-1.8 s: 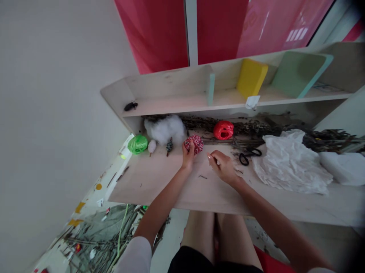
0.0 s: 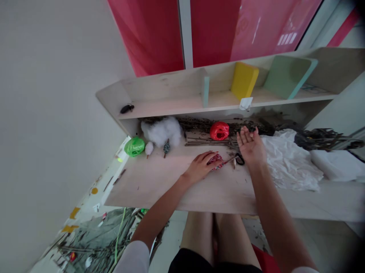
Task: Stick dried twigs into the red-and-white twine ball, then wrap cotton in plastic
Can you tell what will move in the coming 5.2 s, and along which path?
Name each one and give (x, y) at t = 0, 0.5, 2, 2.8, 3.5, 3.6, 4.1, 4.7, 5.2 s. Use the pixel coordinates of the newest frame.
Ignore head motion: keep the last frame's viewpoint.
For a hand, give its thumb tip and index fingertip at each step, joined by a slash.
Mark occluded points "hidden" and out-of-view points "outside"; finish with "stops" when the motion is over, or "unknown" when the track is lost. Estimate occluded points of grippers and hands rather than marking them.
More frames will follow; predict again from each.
red-and-white twine ball: (216, 161) (203, 152) (182, 144) (198, 152) (206, 159) (204, 157) (199, 148) (195, 144) (198, 147)
short dried twig: (226, 162) (241, 167) (210, 165) (213, 161) (217, 155) (217, 155) (213, 160) (207, 165) (204, 165)
left hand: (209, 167)/(222, 161) (202, 159)/(206, 147) (177, 141)/(178, 137) (192, 143)/(198, 142) (210, 158)/(208, 153) (208, 155)/(205, 150) (202, 151)/(198, 143) (191, 143)/(191, 142) (191, 142)/(194, 143)
right hand: (256, 129)/(251, 135) (259, 129)/(260, 137) (201, 159)/(206, 166) (208, 155)/(212, 159) (217, 144)/(217, 148) (217, 144)/(217, 149) (207, 152)/(208, 159) (200, 157)/(203, 164) (199, 160)/(200, 166)

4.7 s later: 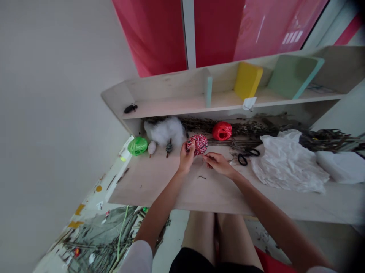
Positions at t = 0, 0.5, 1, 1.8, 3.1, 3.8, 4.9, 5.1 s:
red-and-white twine ball: (198, 144) (201, 147) (194, 145) (181, 141) (180, 142) (195, 144) (189, 141) (190, 143)
short dried twig: (210, 165) (206, 165) (211, 160) (214, 156) (228, 165) (213, 165) (220, 167) (221, 166)
left hand: (194, 143)/(193, 142) (193, 142)/(196, 143) (194, 141)/(192, 139) (177, 138)/(175, 135) (171, 140)/(183, 138) (196, 142)/(194, 139) (181, 139)/(190, 137) (182, 139)/(193, 139)
right hand: (202, 157)/(206, 163) (201, 160)/(202, 166) (203, 162)/(203, 158) (206, 155)/(208, 157) (223, 142)/(225, 146) (206, 152)/(203, 152) (209, 152)/(211, 159) (211, 151)/(213, 156)

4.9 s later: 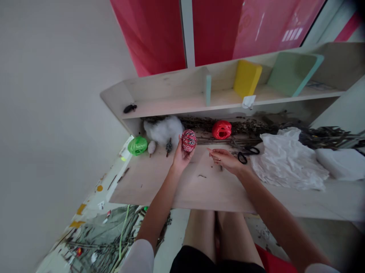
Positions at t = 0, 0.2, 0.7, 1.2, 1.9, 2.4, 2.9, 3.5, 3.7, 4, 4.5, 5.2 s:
red-and-white twine ball: (189, 140) (189, 142) (209, 158) (207, 155) (201, 151) (197, 147) (193, 143) (191, 144) (188, 142) (180, 141) (205, 161) (202, 150)
short dried twig: (220, 165) (220, 165) (219, 160) (214, 163) (213, 164) (213, 167) (211, 171) (207, 163) (209, 161) (214, 163) (223, 164) (215, 158)
left hand: (181, 138)/(189, 136) (182, 138)/(193, 139) (212, 163)/(206, 155) (208, 161)/(207, 149) (205, 157)/(202, 146) (201, 148)/(198, 144) (188, 139)/(192, 139) (184, 139)/(194, 142) (181, 139)/(190, 141) (176, 143)/(186, 140) (204, 149)/(205, 151) (205, 153)/(201, 143)
right hand: (209, 151)/(211, 157) (211, 150)/(213, 155) (220, 142)/(220, 147) (216, 146)/(214, 150) (205, 154)/(204, 159) (206, 152)/(205, 157) (203, 156)/(203, 160) (208, 151)/(205, 156) (209, 152)/(207, 155) (210, 150)/(210, 156) (216, 144)/(219, 149) (212, 149)/(211, 154)

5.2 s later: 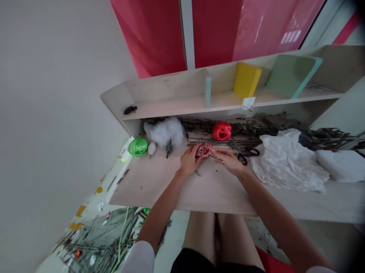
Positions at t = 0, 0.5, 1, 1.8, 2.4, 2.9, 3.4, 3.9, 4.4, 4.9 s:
red-and-white twine ball: (202, 151) (197, 147) (196, 145) (195, 142) (191, 141) stops
short dried twig: (215, 159) (211, 165) (214, 162) (210, 160) (214, 153) (221, 152) (217, 154) (222, 150) (223, 157) (225, 157)
right hand: (212, 151)/(211, 156) (212, 152)/(209, 157) (210, 150)/(208, 156) (204, 159)/(205, 162) (207, 152)/(206, 152) (213, 148)/(214, 150) (208, 151)/(210, 154) (214, 145)/(215, 149) (217, 143)/(219, 145) (219, 142)/(219, 146)

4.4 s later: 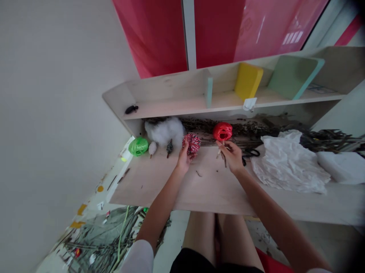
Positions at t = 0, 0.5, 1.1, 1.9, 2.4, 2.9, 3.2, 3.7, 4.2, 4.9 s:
short dried twig: (224, 157) (226, 158) (223, 156) (227, 162) (223, 157) (226, 157) (225, 158) (227, 160) (223, 157) (227, 147)
right hand: (218, 143)/(220, 145) (220, 143)/(220, 146) (224, 142)/(222, 141) (220, 146)/(222, 145) (226, 142)/(224, 138) (224, 144)/(220, 141) (223, 150)/(218, 142) (218, 149)/(217, 146) (229, 137)/(227, 145) (224, 140)/(225, 150)

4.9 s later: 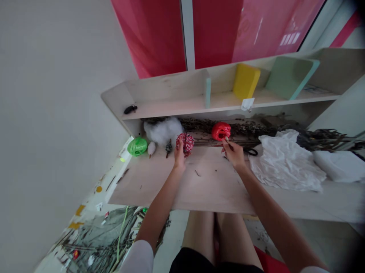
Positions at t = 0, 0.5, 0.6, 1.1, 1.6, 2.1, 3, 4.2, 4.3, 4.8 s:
red-and-white twine ball: (185, 144) (178, 145) (179, 144) (196, 146) (193, 144) (199, 150) (203, 154) (195, 146) (196, 145) (188, 143)
short dried twig: (226, 146) (198, 154) (198, 154) (204, 154) (213, 165) (217, 161) hidden (202, 160) (205, 161) (205, 168)
left hand: (181, 139)/(184, 141) (171, 141)/(178, 142) (171, 141)/(178, 142) (193, 141)/(194, 142) (190, 141)/(192, 142) (195, 145)/(200, 143) (205, 159)/(203, 145) (198, 147)/(195, 145) (197, 146)/(195, 144) (182, 140)/(181, 136)
right hand: (223, 140)/(224, 149) (234, 137)/(237, 140) (234, 137)/(241, 133) (206, 152)/(204, 152) (211, 149)/(210, 155) (210, 151)/(213, 157) (214, 151)/(215, 156) (206, 157)/(203, 162) (204, 158)/(202, 163) (203, 159)/(202, 163)

